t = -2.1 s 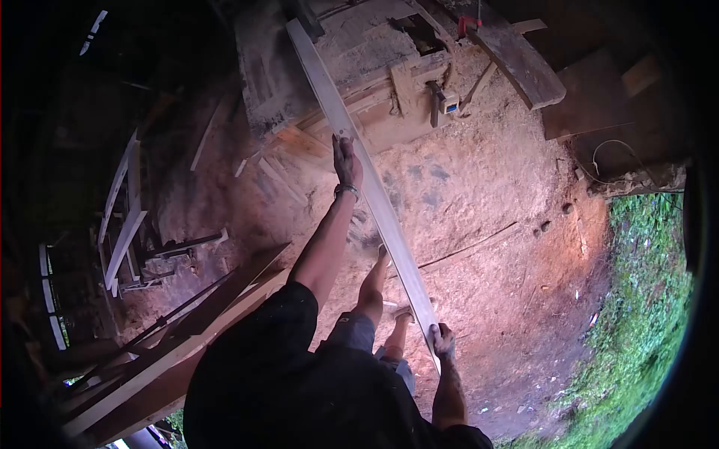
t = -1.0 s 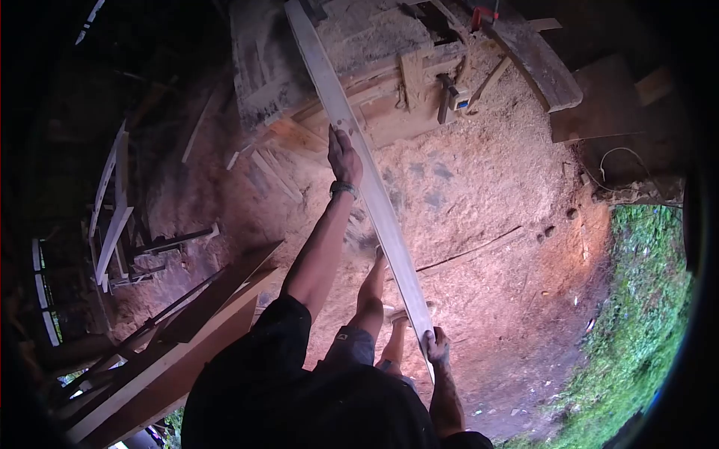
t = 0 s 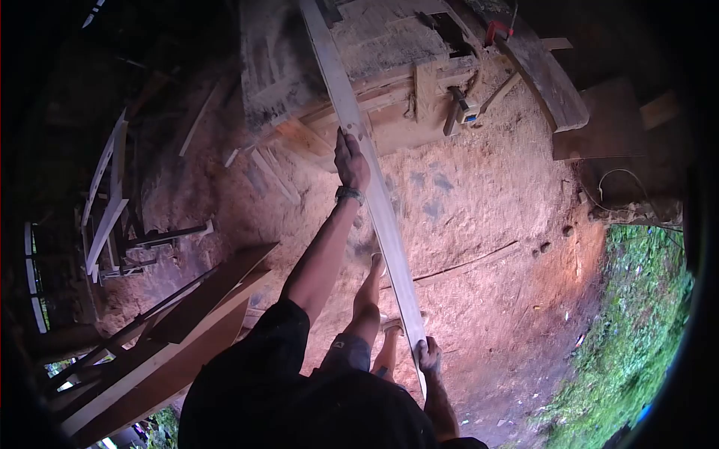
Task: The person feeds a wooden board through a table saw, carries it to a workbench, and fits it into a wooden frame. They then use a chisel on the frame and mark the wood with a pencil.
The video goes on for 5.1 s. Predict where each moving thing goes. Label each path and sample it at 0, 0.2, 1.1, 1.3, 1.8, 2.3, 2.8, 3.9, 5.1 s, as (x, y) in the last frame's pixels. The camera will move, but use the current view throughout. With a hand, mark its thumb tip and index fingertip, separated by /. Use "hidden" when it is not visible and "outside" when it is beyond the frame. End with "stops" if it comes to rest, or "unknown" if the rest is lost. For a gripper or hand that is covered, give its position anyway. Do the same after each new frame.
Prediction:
long pale wooden board: (372, 183) (370, 179) (369, 166) (368, 161) (365, 153) (362, 145) (360, 139) (347, 107) (325, 58)
left hand: (349, 135)/(342, 126) (346, 132)/(340, 122) (340, 116)/(337, 107) (339, 110)/(336, 103) (334, 100)/(336, 95) (334, 90)/(338, 91) (330, 77)/(334, 81) (312, 35)/(310, 36) (345, 102)/(345, 106)
right hand: (424, 340)/(423, 343) (422, 338)/(422, 341) (424, 330)/(422, 336) (423, 328)/(422, 334) (421, 320)/(422, 329) (418, 320)/(418, 317) (419, 306)/(417, 310) (409, 270)/(403, 250) (366, 155)/(374, 185)

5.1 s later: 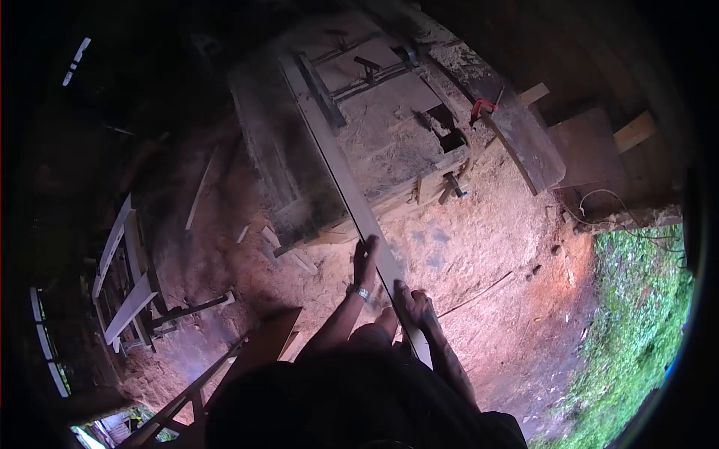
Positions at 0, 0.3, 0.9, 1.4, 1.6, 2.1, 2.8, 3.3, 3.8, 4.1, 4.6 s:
long pale wooden board: (352, 196) (357, 195) (303, 139) (298, 140) (309, 156) (339, 179) (352, 193) (352, 190) (352, 186) stops
left hand: (376, 241)/(373, 237) (387, 255)/(388, 256) (307, 151)/(320, 161) (285, 122)/(296, 127) (289, 121)/(303, 126) (315, 149)/(325, 156) (330, 168)/(336, 174) (329, 175)/(333, 175) (332, 170)/(335, 177) stops
right hand: (401, 289)/(405, 300) (408, 276)/(411, 281) (359, 265)/(380, 274) (362, 302)/(383, 304) (376, 327)/(397, 324) (416, 364)/(423, 349) (423, 347)/(422, 336) (425, 343)/(423, 331) (424, 341)/(424, 331) (423, 340)/(423, 329) (419, 335)/(420, 325)

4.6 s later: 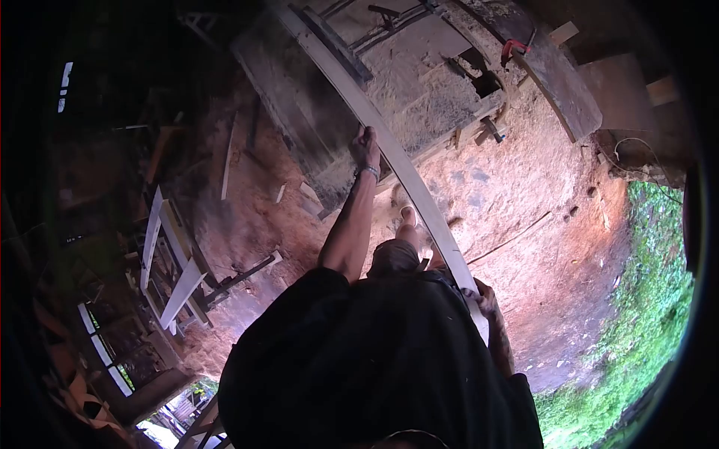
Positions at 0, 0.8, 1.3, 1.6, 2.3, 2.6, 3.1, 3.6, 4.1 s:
long pale wooden board: (388, 144) (386, 140) (384, 136) (381, 133) (373, 117) (362, 105) (355, 106) (344, 92) (347, 92)
left hand: (369, 127)/(374, 131) (364, 118)/(367, 129) (360, 110)/(358, 113) (354, 104)/(357, 110) (349, 96)/(352, 99) (341, 89)/(343, 91) (342, 91)/(342, 89) (338, 78)/(335, 80) (356, 109)/(353, 108)
right hand: (467, 292)/(468, 280) (461, 277)/(461, 269) (457, 272)/(459, 261) (454, 267)/(456, 256) (442, 250)/(443, 244) (441, 245)/(446, 241) (422, 244)/(428, 212) (414, 222)/(414, 191) (415, 210)/(413, 179)

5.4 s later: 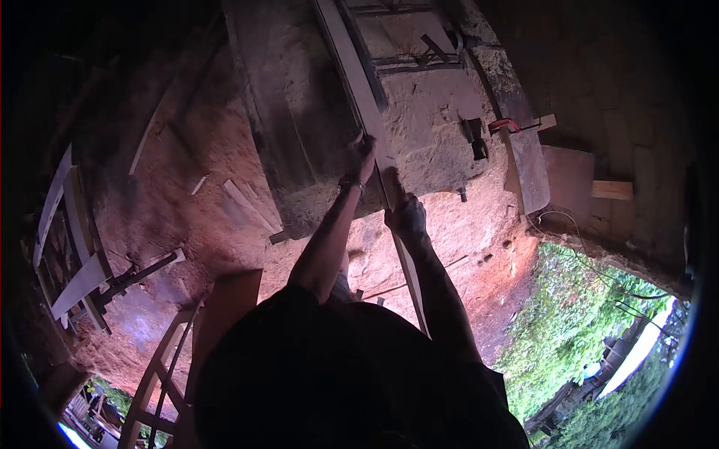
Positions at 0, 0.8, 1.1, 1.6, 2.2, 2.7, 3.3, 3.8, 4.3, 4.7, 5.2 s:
long pale wooden board: (368, 112) (354, 80) (348, 64) (350, 72) (344, 61) (339, 53) (358, 84) (349, 67) (337, 56) (333, 55) (328, 42)
left hand: (369, 133)/(373, 139) (355, 95)/(352, 93) (350, 79)/(343, 77) (365, 113)/(361, 110) (355, 92)/(356, 101) (362, 106)/(363, 111) (373, 131)/(372, 138) (366, 113)/(366, 113) (369, 116)/(362, 108) (371, 144)/(368, 130) (365, 121)/(361, 111)
right hand: (391, 208)/(399, 173) (375, 162)/(380, 126) (368, 145)/(373, 113) (382, 195)/(389, 159) (395, 223)/(400, 191) (390, 207)/(397, 180) (395, 220)/(405, 187) (387, 197)/(394, 167) (378, 172)/(381, 144) (371, 155)/(377, 143) (362, 131)/(365, 118)

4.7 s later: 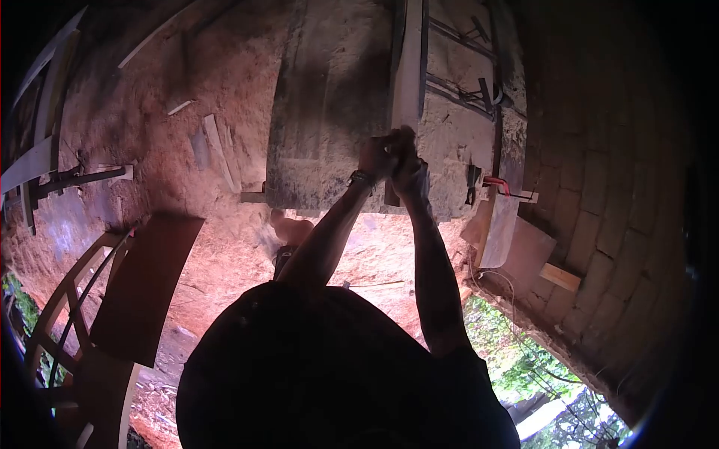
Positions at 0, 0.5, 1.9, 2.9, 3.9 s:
long pale wooden board: (411, 51) (411, 36) (411, 19) (410, 4) outside
left hand: (398, 149)/(401, 134) (400, 124)/(400, 113) (406, 80)/(404, 78) (366, 96)/(362, 92) (273, 99)/(273, 122)
right hand: (394, 159)/(404, 150) (395, 131)/(402, 121) (413, 147)/(411, 111) (414, 107)/(421, 55) (425, 66)/(427, 23)

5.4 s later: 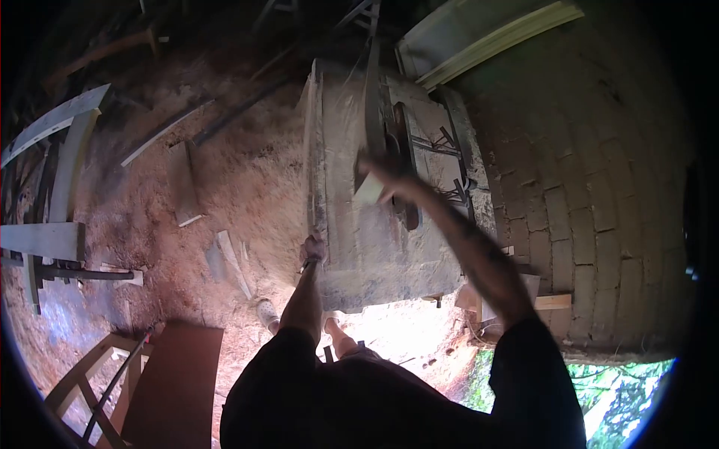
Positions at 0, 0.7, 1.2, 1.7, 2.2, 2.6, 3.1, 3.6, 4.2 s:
long pale wooden board: (373, 101) (315, 192) (311, 216) (345, 224) (350, 211) (343, 211) stops
thin wooden offcut strip: hidden (296, 202) (303, 227) (335, 240) (353, 206) (345, 183) (160, 152) hidden hidden
left hand: (317, 228)/(314, 240) (283, 333)/(264, 320) (284, 372)/(260, 367) (340, 380)/(319, 378) (346, 295)/(321, 279) (298, 266)/(295, 267) (210, 329)/(204, 325) (294, 376)/(271, 365) (305, 377)/(292, 378)
right hand: (360, 166)/(365, 171) (315, 363)/(317, 342) (350, 345)/(353, 339) (420, 317)/(419, 316) (436, 325)/(432, 326) (425, 341)/(423, 342) (421, 338)/(419, 338) (438, 339)/(435, 340) (430, 301)/(424, 299)

